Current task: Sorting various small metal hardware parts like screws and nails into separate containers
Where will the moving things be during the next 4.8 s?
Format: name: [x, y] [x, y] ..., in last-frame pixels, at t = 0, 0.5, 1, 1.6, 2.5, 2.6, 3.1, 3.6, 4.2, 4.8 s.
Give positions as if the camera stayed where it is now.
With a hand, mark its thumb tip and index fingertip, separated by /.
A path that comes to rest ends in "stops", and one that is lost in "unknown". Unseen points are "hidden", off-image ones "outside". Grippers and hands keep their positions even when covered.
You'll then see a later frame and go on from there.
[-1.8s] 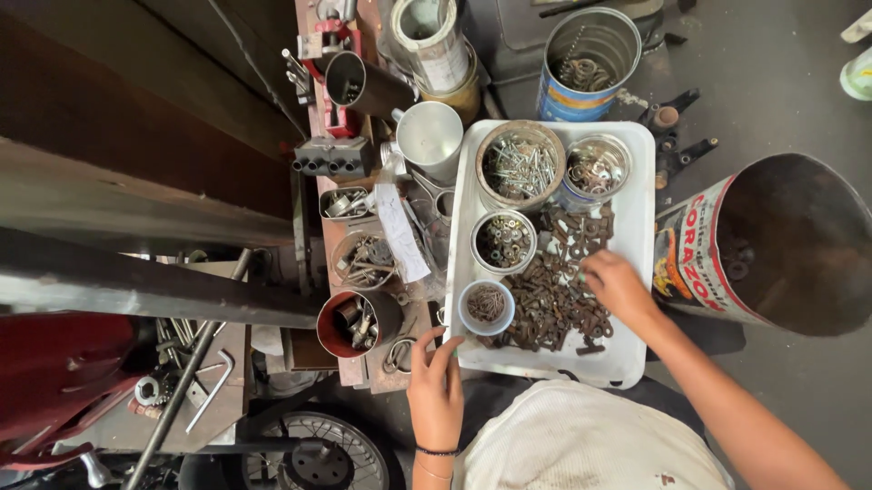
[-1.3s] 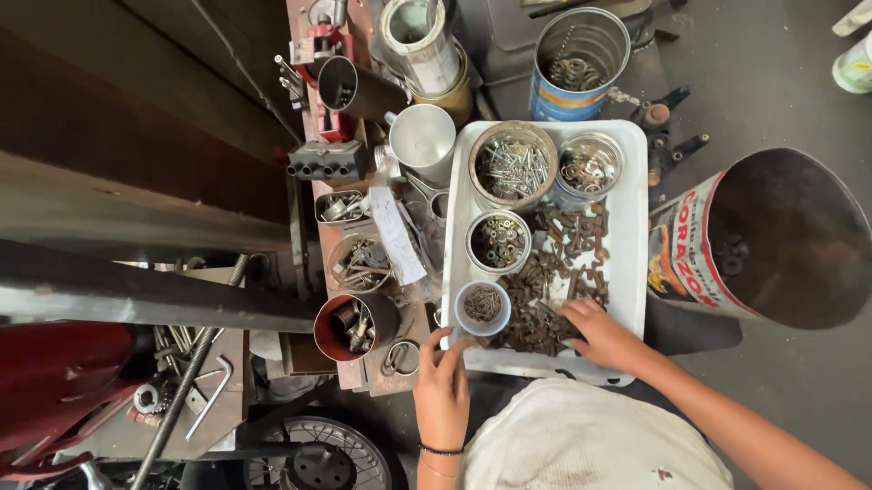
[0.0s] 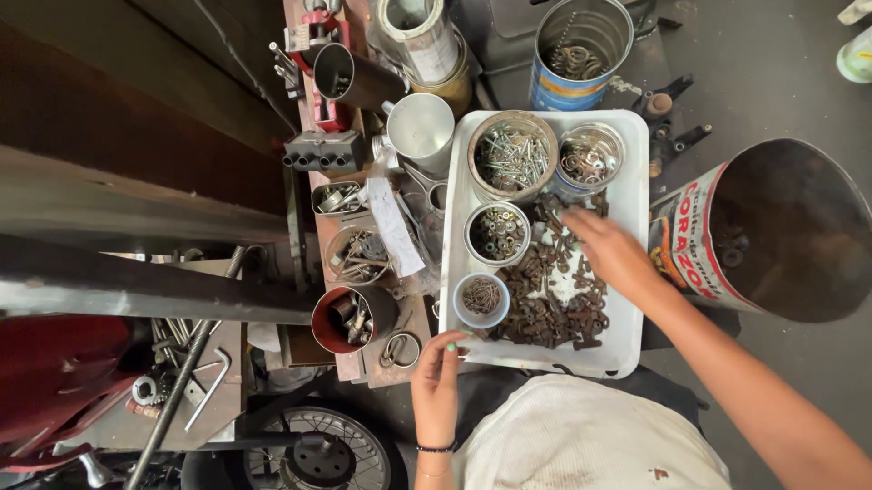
small metal washer: hidden hidden hidden hidden [572, 271] [558, 251] [500, 211] hidden hidden hidden
small metal nut: hidden hidden hidden hidden hidden hidden hidden [512, 213] [510, 220] [608, 305]
left hand: [452, 347]/[465, 338] [429, 338]/[418, 319] [415, 346]/[388, 331] [434, 347]/[406, 327] [469, 326]/[480, 315] [465, 329]/[474, 317] [444, 338]/[451, 325] [446, 333]/[451, 317] [452, 333]/[455, 317] [601, 305]/[597, 294]
right hand: [582, 246]/[559, 215] [595, 317]/[576, 313] [599, 241]/[592, 220] [603, 295]/[581, 293] [575, 272]/[582, 271] [559, 256]/[567, 253] [502, 216]/[504, 210] [517, 229]/[500, 206] [509, 229]/[503, 214] [602, 312]/[598, 293]

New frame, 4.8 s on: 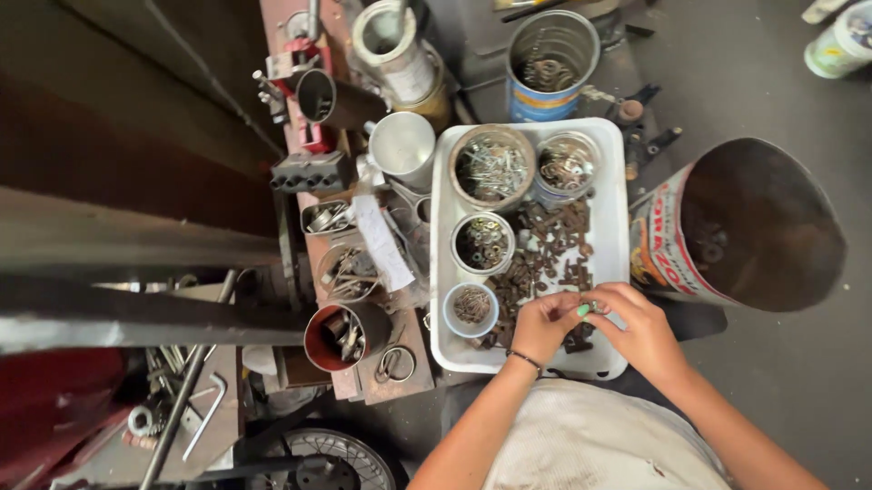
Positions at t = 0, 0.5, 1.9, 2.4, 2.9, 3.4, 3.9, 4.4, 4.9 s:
small metal nut: [594, 308] [623, 312] [601, 319] [600, 315] [602, 318] [603, 314] [536, 260] hidden hidden
left hand: [588, 308]/[584, 297] [589, 300]/[583, 303] [591, 320]/[598, 312] [599, 323]/[598, 308] [602, 325]/[604, 316] [597, 324]/[597, 318] [553, 357]/[547, 326] [463, 375]/[452, 349] [477, 367]/[478, 349]
right hand: [588, 315]/[582, 296] [633, 321]/[622, 319] [616, 330]/[609, 309] [605, 322]/[602, 307] [610, 327]/[610, 308] [612, 323]/[623, 283] [540, 273]/[544, 242] [552, 312]/[538, 298] [538, 315]/[543, 313]

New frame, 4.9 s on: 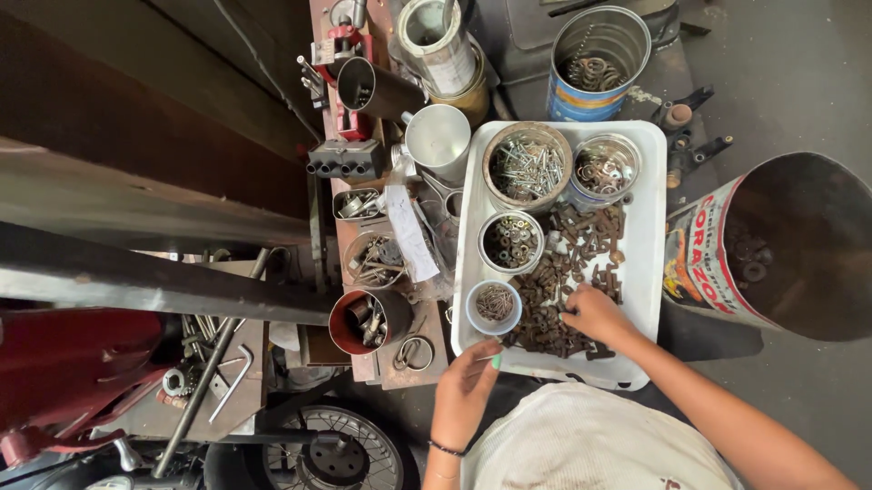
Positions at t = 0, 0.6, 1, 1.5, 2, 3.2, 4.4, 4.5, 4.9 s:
long dark rusty bolt: [567, 310] [555, 315] [554, 327] [552, 329] [554, 329] [577, 323] hidden hidden hidden
left hand: [496, 365]/[498, 347] [543, 331]/[543, 312] [536, 335]/[541, 321] [541, 341]/[544, 324] [549, 340]/[550, 320] [560, 350]/[556, 331] [543, 343]/[544, 346] stops
right hand: [561, 317]/[566, 315] [571, 318]/[562, 309] [569, 329]/[562, 323] [562, 332]/[562, 347] [572, 335]/[566, 354] [608, 304]/[595, 290] [593, 291]/[592, 280] [584, 262]/[588, 248] [606, 283]/[609, 261]

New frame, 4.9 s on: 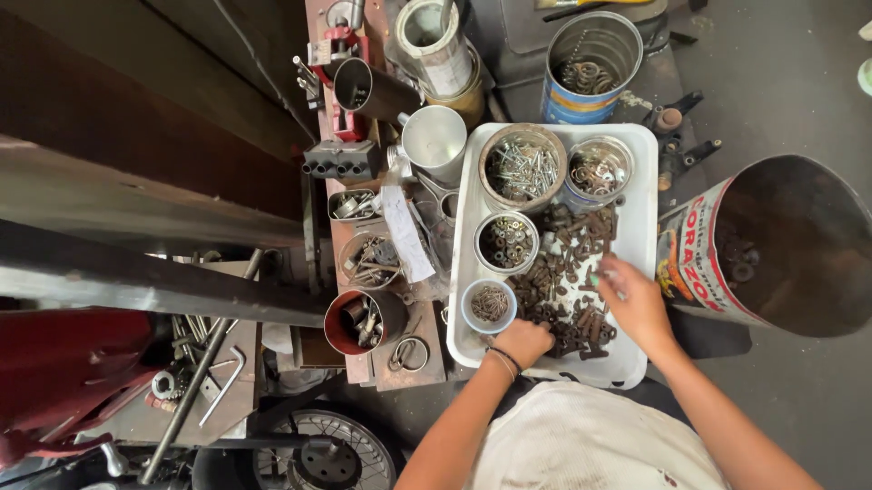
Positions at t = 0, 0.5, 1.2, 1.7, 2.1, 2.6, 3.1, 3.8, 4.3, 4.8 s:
short rusty bolt: [548, 331] [557, 317] [568, 322] [502, 356] [498, 343] [494, 320] [548, 307] [548, 284] [482, 321] [503, 322]
left hand: [537, 340]/[541, 344] [561, 325]/[549, 297] [578, 335]/[536, 298] [507, 359]/[498, 343] [504, 345]/[502, 331] [504, 325]/[504, 311] [552, 322]/[545, 285] [542, 293]/[551, 271] [486, 328]/[492, 312] [512, 327]/[518, 312]
right hand: [597, 283]/[600, 262] [573, 323]/[566, 314] [583, 311]/[580, 315] [625, 153]/[628, 156] [630, 177]/[634, 162] [581, 339]/[579, 335] [567, 307]/[568, 292] [574, 283]/[578, 262] [570, 326]/[566, 317] [578, 323]/[579, 321]

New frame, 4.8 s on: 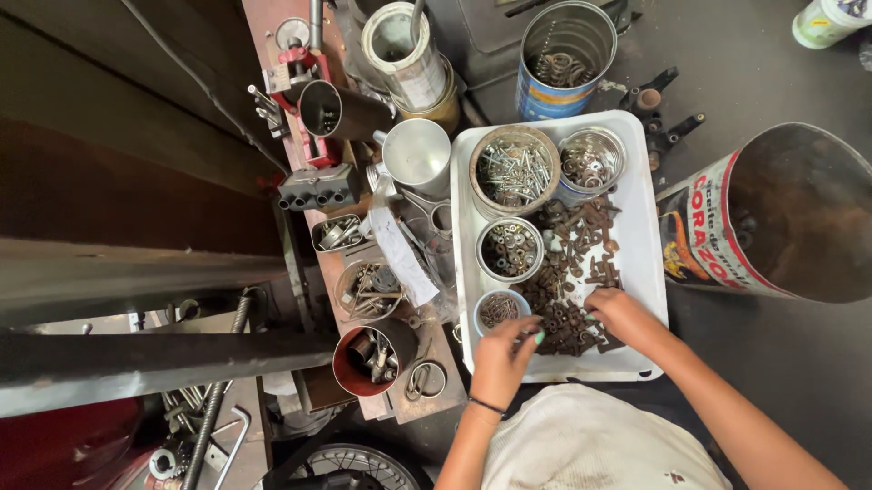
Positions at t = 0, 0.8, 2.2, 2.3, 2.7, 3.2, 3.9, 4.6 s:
short rusty bolt: [526, 333] [574, 309] [579, 305] [580, 306] [580, 309] [581, 314] [587, 310] [579, 308]
left hand: [536, 337]/[539, 320] [576, 316]/[574, 307] [573, 317]/[573, 304] [572, 316]/[572, 304] [575, 322]/[573, 309] [575, 319]/[574, 313] [572, 315]/[576, 315] [563, 325]/[570, 309]
right hand: [592, 316]/[592, 314] [583, 325]/[586, 288] [585, 314]/[587, 281] [583, 314]/[586, 281] [587, 316]/[590, 279] [587, 322]/[594, 273] [590, 317]/[600, 274] [583, 315]/[601, 283]

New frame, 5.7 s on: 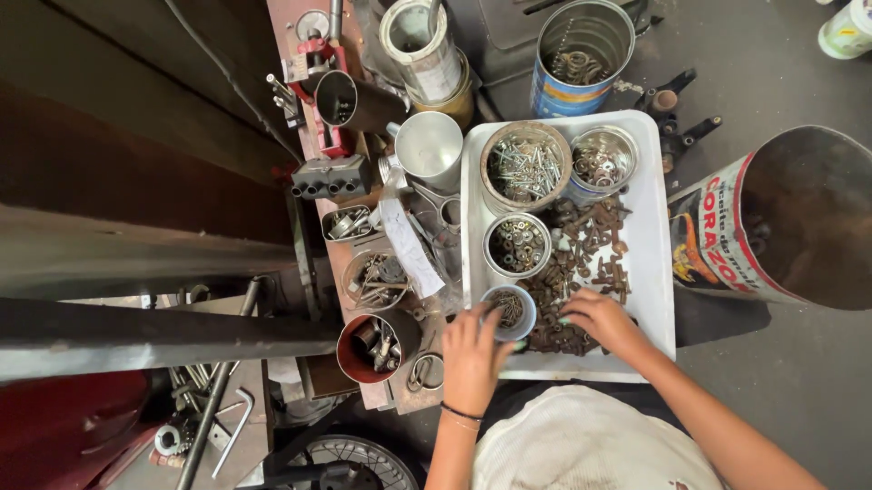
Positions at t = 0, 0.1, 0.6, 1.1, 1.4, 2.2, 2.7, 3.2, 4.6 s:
left hand: [521, 343]/[498, 310] [531, 340]/[503, 299] [516, 341]/[503, 280] [516, 354]/[502, 281] [528, 350]/[517, 290] [518, 329]/[519, 307] [515, 325]/[515, 306] [513, 325]/[514, 307] [506, 326]/[511, 304]
right hand: [565, 319]/[560, 313] [576, 301]/[572, 298] [558, 295]/[551, 286] [561, 322]/[549, 317] [564, 341]/[553, 336] [567, 262]/[562, 239] [592, 296]/[583, 288] [579, 294]/[575, 272] [610, 175]/[607, 183]

